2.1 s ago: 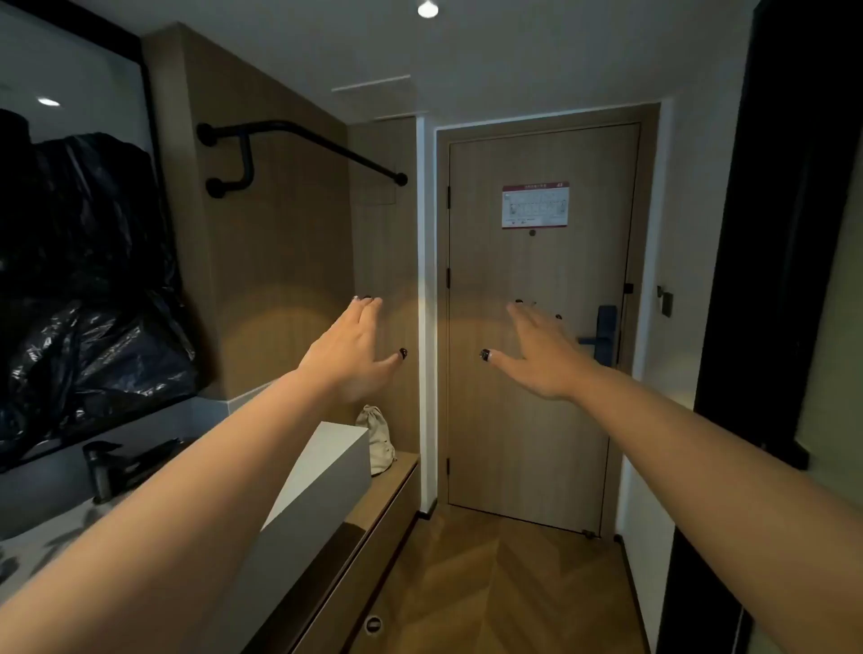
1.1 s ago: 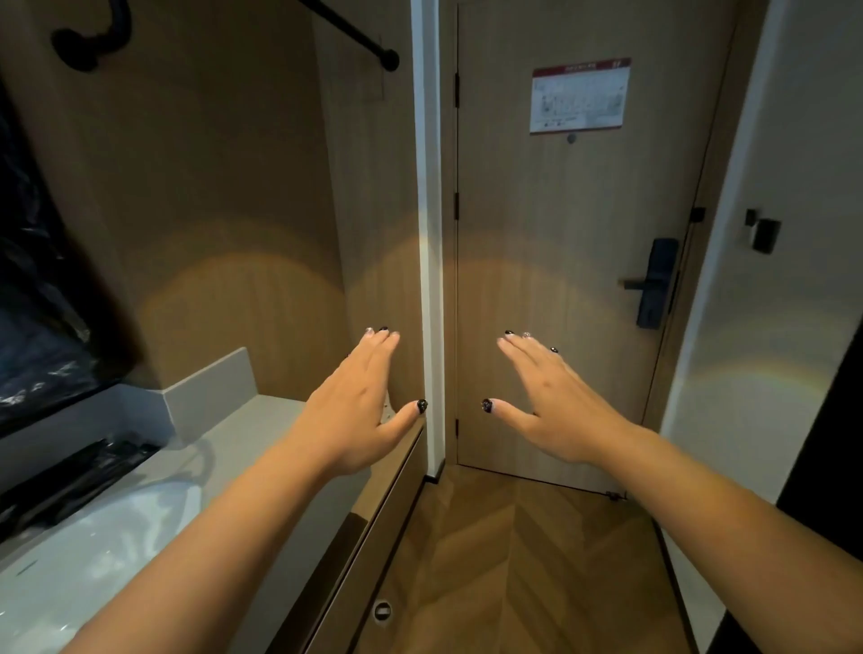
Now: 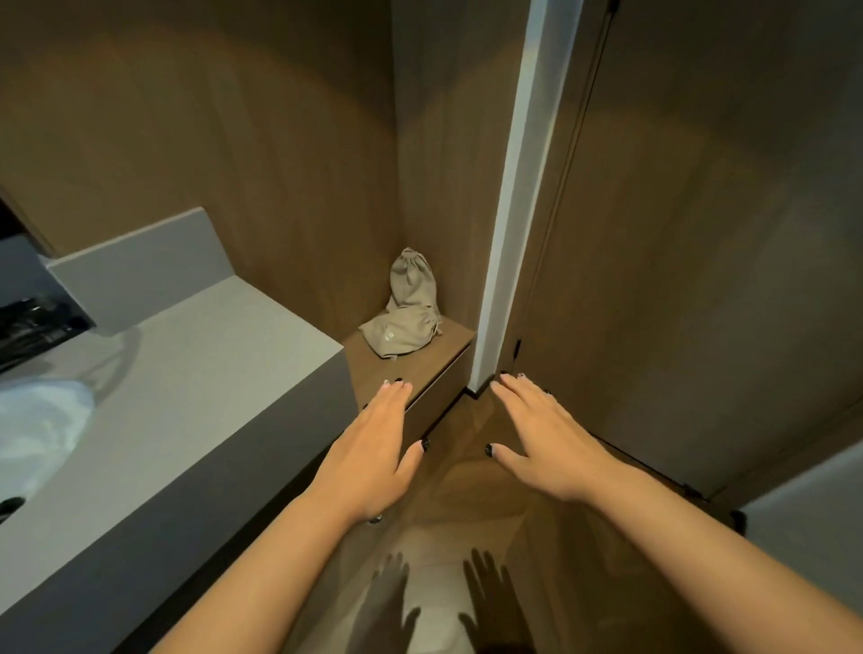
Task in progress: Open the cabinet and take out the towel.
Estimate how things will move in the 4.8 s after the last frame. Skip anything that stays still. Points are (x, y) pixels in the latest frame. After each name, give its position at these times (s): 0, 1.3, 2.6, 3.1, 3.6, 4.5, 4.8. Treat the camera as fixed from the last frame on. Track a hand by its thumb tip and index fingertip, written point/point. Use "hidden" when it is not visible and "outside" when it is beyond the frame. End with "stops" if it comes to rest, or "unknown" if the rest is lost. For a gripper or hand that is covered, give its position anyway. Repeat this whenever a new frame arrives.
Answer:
wooden flip-down cabinet door: (434, 402) (434, 402) (416, 421) (417, 423) (422, 440) (436, 457) (440, 461)
left hand: (425, 431)/(409, 369) (451, 339)/(422, 321) (411, 427)/(392, 416) (408, 430)/(402, 430) (424, 440)/(415, 443) unknown
right hand: (486, 440)/(488, 372) (477, 327)/(461, 312) (409, 400)/(394, 389) (408, 403)/(394, 388) (414, 412)/(394, 388) unknown

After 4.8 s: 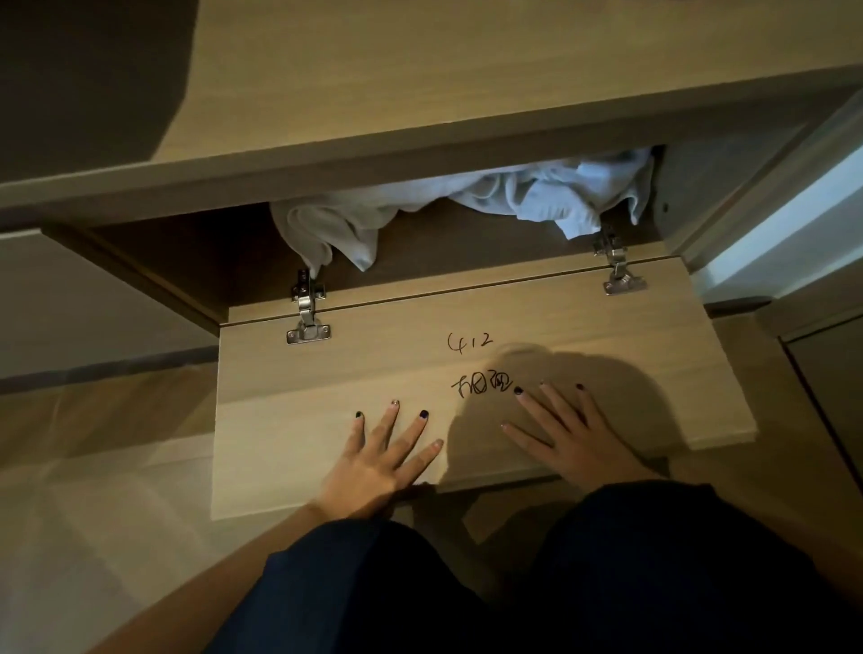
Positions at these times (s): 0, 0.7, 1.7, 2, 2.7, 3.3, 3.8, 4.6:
white towel: (472, 196) (472, 196) (465, 214) (461, 217) (533, 268) (472, 258) (468, 228) (829, 224)
left hand: (395, 499)/(424, 430) (416, 353)/(424, 333) (432, 237)/(435, 250) (446, 272)/(447, 305) (461, 279)/(451, 282) (426, 94)/(443, 81) (416, 140)/(408, 131) (503, 274)/(493, 256)
right hand: (554, 486)/(510, 417) (497, 386)/(501, 291) (522, 243)/(523, 268) (515, 212)/(500, 235) (628, 197)/(667, 251) (549, 218)/(539, 177) (519, 168)/(585, 7) outside

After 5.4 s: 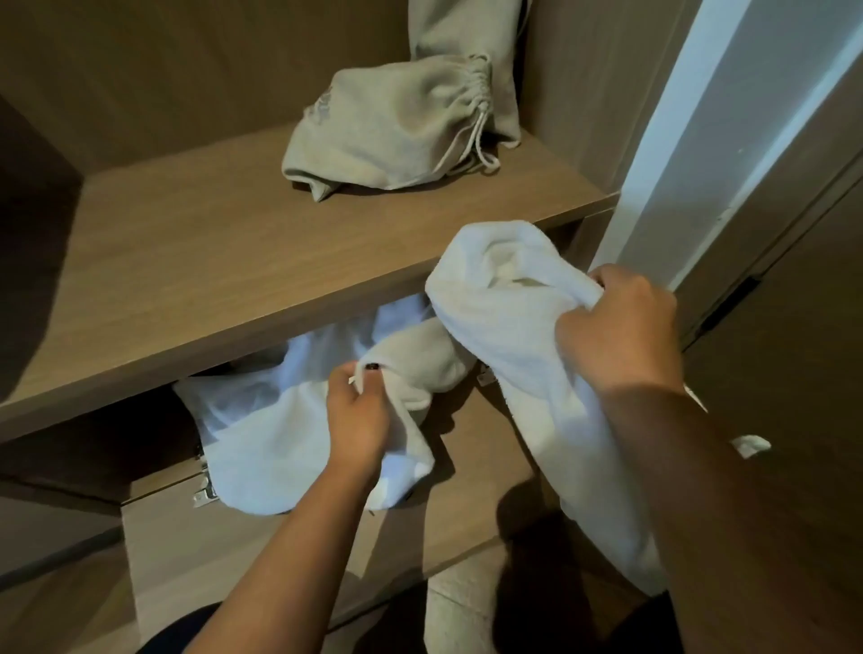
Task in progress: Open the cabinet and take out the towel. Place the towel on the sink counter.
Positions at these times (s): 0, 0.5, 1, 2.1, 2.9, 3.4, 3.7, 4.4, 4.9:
white towel: (546, 364) (487, 360) (398, 253) (433, 467) hidden hidden hidden hidden hidden
white towel: (344, 418) (270, 422) outside (240, 483) hidden hidden hidden hidden hidden
left hand: (365, 367)/(369, 364) (268, 373)/(287, 335) (219, 288)/(244, 275) (298, 427)/(314, 405) unknown
right hand: (574, 307)/(574, 291) (481, 304)/(479, 245) (317, 388)/(315, 314) (340, 376)/(360, 363) unknown

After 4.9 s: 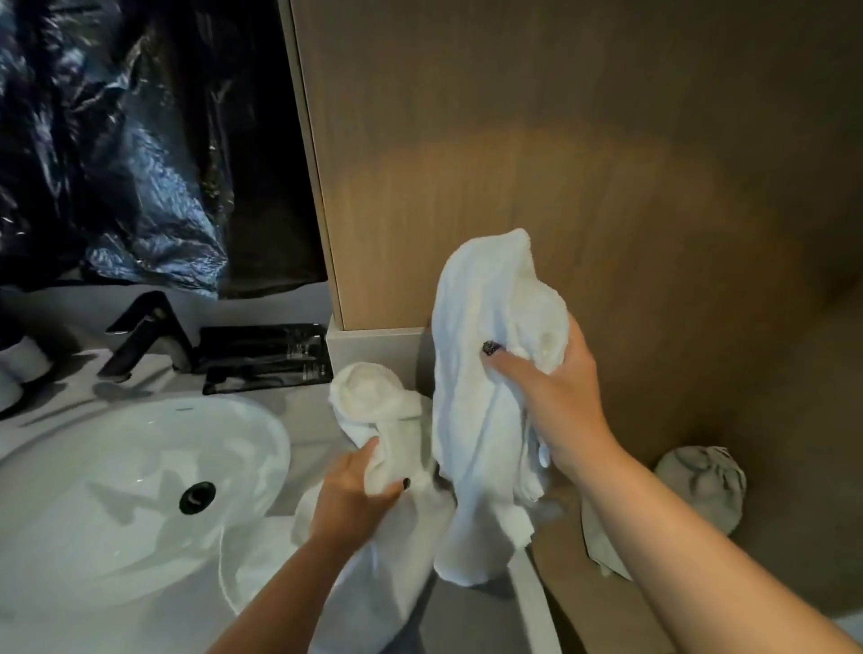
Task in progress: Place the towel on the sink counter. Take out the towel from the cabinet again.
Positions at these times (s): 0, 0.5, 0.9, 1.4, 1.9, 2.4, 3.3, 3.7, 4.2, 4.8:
white towel: (488, 398) (422, 504) (424, 537) (429, 529) (387, 459) (387, 459) (387, 459) hidden hidden hidden
white towel: (371, 506) (323, 527) (313, 534) (310, 538) (307, 571) (307, 571) hidden hidden hidden hidden
left hand: (409, 484)/(374, 451) (336, 429)/(324, 393) (374, 451)/(374, 421) (374, 445)/(364, 406) (534, 496)/(497, 430) (833, 625)/(790, 538) outside outside outside outside
right hand: (489, 349)/(525, 303) (389, 441)/(410, 375) (404, 452)/(422, 418) (408, 447)/(429, 396) (573, 523)/(584, 451) outside/(853, 551) outside outside outside outside

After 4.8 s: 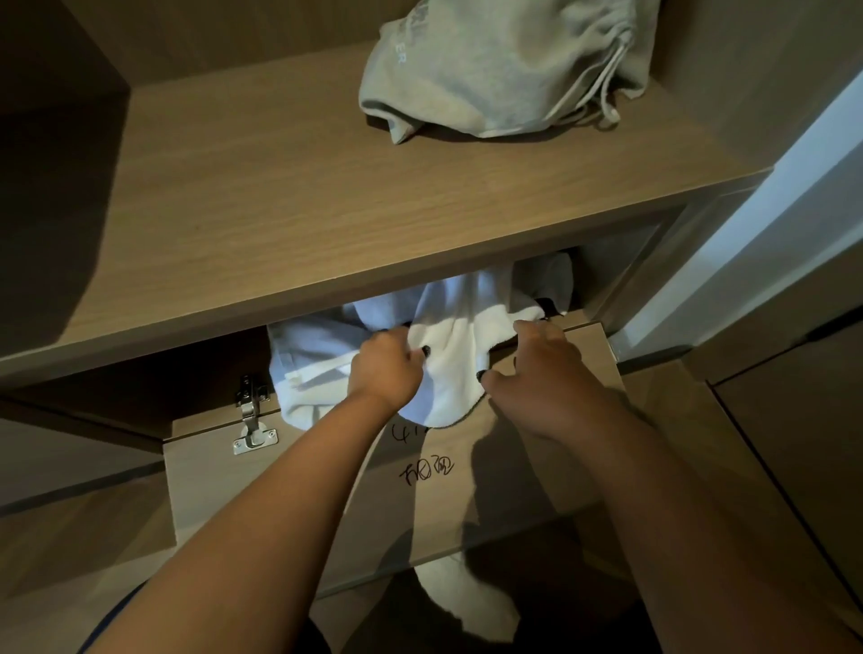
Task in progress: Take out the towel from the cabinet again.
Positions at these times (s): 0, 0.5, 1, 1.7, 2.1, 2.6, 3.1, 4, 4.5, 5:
white towel: (438, 351) (411, 402) (564, 412) (559, 483) (512, 486) (499, 444) (500, 521) hidden hidden hidden
white towel: (313, 361) (313, 361) (313, 361) (384, 308) (417, 321) (383, 397) (413, 376) hidden hidden hidden
left hand: (418, 345)/(409, 349) (405, 352)/(411, 335) (388, 362)/(379, 347) (395, 306)/(376, 311) (424, 342)/(426, 343) (372, 311)/(348, 294) (461, 379)/(445, 334) unknown
right hand: (481, 369)/(510, 318) (421, 446)/(432, 285) (555, 348)/(589, 300) (523, 388)/(568, 335) (458, 432)/(503, 286) (476, 374)/(478, 315) (467, 438)/(525, 323) unknown

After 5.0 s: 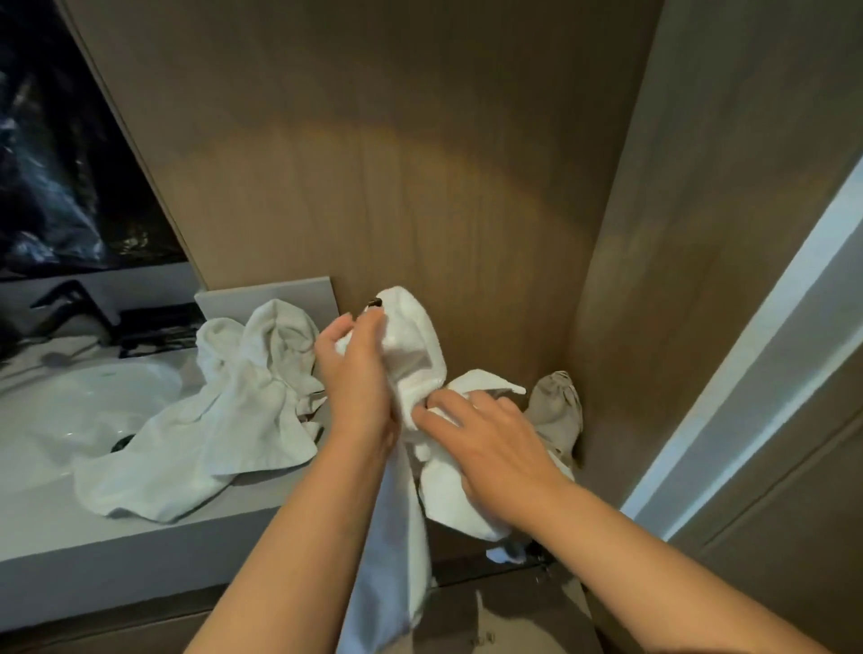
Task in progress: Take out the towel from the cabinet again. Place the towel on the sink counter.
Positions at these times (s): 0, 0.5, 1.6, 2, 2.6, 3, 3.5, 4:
white towel: (465, 465) (423, 444) (335, 345) (264, 269) (233, 317) (257, 339) (267, 354) (276, 342)
white towel: (398, 445) (338, 415) (225, 350) (105, 318) stops
left hand: (381, 311)/(371, 323) (334, 357)/(329, 335) (291, 387)/(285, 337) (237, 286)/(220, 237) (165, 306)/(171, 288) (203, 311)/(211, 300) (216, 325)/(225, 313) (212, 315)/(201, 292)
right hand: (474, 454)/(418, 414) (422, 404)/(370, 368) (315, 286)/(303, 267) (232, 197)/(212, 168) (202, 298)/(199, 269) (220, 334)/(239, 316) (241, 353)/(252, 323) (273, 344)/(289, 306)

